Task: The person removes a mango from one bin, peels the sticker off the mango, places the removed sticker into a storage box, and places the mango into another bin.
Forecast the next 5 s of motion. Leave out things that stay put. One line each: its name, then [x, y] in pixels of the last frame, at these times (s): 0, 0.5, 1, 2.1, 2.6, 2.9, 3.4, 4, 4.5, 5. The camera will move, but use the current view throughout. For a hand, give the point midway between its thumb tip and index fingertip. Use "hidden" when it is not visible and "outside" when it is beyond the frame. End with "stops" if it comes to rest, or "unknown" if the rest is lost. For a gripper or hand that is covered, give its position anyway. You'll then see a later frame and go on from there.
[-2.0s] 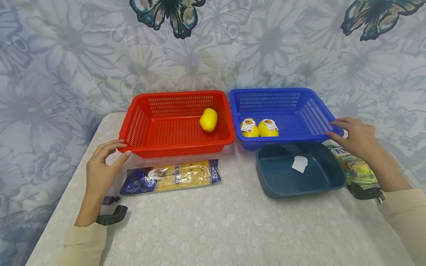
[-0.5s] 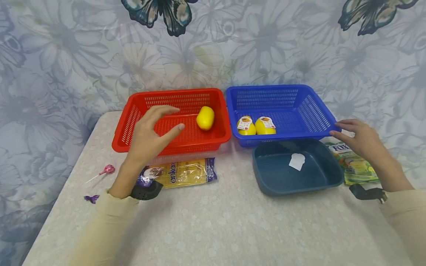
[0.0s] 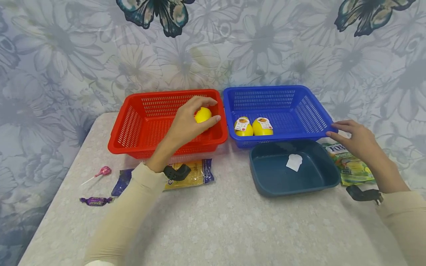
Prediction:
yellow mango: [262, 129] [262, 129] [262, 129] [262, 129] [266, 128] [267, 124] [267, 117] [264, 118] [258, 124] [248, 135]
white printed fruit sticker: [264, 123] [264, 123] [264, 123] [264, 123] [266, 123] [268, 116] [269, 109] [266, 109] [260, 114] [249, 126]
left hand: [212, 111] [233, 111] [249, 111] [257, 126] [259, 125] [261, 120] [262, 114] [259, 114] [254, 120] [244, 131]

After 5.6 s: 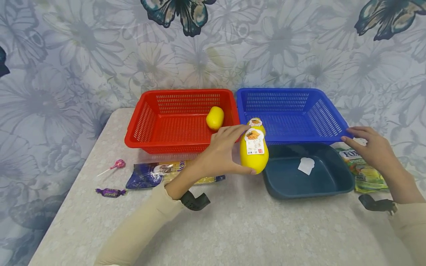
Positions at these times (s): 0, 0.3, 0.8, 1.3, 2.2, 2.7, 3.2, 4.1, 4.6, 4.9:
yellow mango: [254, 151] [248, 159] [241, 172] [237, 183] [227, 198] [226, 202] stops
white printed fruit sticker: [254, 142] [248, 150] [241, 164] [237, 176] [228, 191] [226, 195] stops
left hand: [247, 149] [242, 158] [234, 170] [231, 182] [221, 197] [219, 200] stops
right hand: [339, 135] [339, 135] [340, 135] [339, 135] [339, 135] [339, 131] [297, 140] [233, 179] [226, 184] [226, 185]

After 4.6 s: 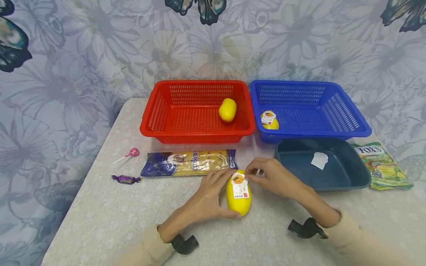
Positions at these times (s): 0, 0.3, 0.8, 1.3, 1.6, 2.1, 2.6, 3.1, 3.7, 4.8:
white printed fruit sticker: [240, 185] [240, 185] [240, 185] [262, 165] [288, 154] [303, 155] [290, 162] stops
right hand: [241, 176] [241, 177] [241, 178] [265, 161] [292, 150] [303, 151] [299, 157] [296, 142] [271, 134] [246, 128]

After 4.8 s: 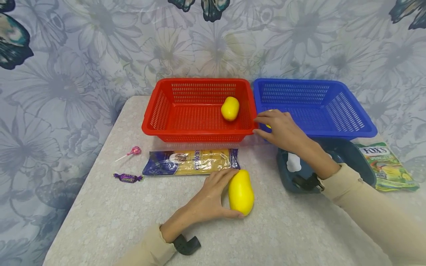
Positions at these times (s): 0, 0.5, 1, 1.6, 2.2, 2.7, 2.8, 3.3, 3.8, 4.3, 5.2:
yellow mango: [241, 193] [240, 193] [231, 162] [214, 111] [211, 93] [214, 91] [213, 91] [212, 99] [214, 106] stops
left hand: [236, 192] [235, 192] [223, 161] [208, 110] [205, 90] [209, 88] [209, 89] [207, 96] [208, 104] [210, 105] [206, 90]

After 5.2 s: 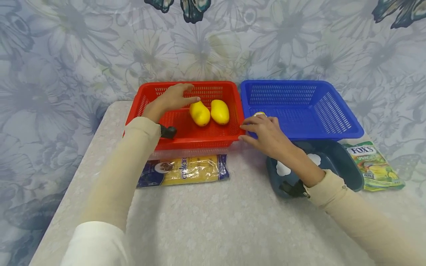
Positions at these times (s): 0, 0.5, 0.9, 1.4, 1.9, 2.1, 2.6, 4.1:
left hand: [191, 94] [182, 94] [169, 102] [148, 116] [130, 129] [126, 134] [124, 137] [126, 138]
right hand: [235, 134] [235, 134] [235, 135] [234, 134] [234, 135] [234, 135] [234, 134] [308, 130]

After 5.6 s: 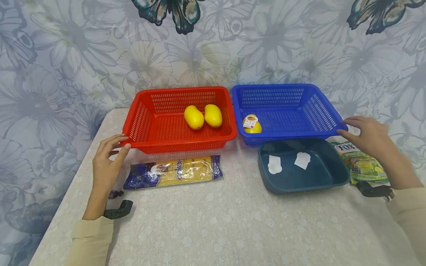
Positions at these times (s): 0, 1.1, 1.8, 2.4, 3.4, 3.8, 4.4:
left hand: [123, 141] [151, 123] [192, 117] [211, 113] [244, 110] [250, 114] [254, 120]

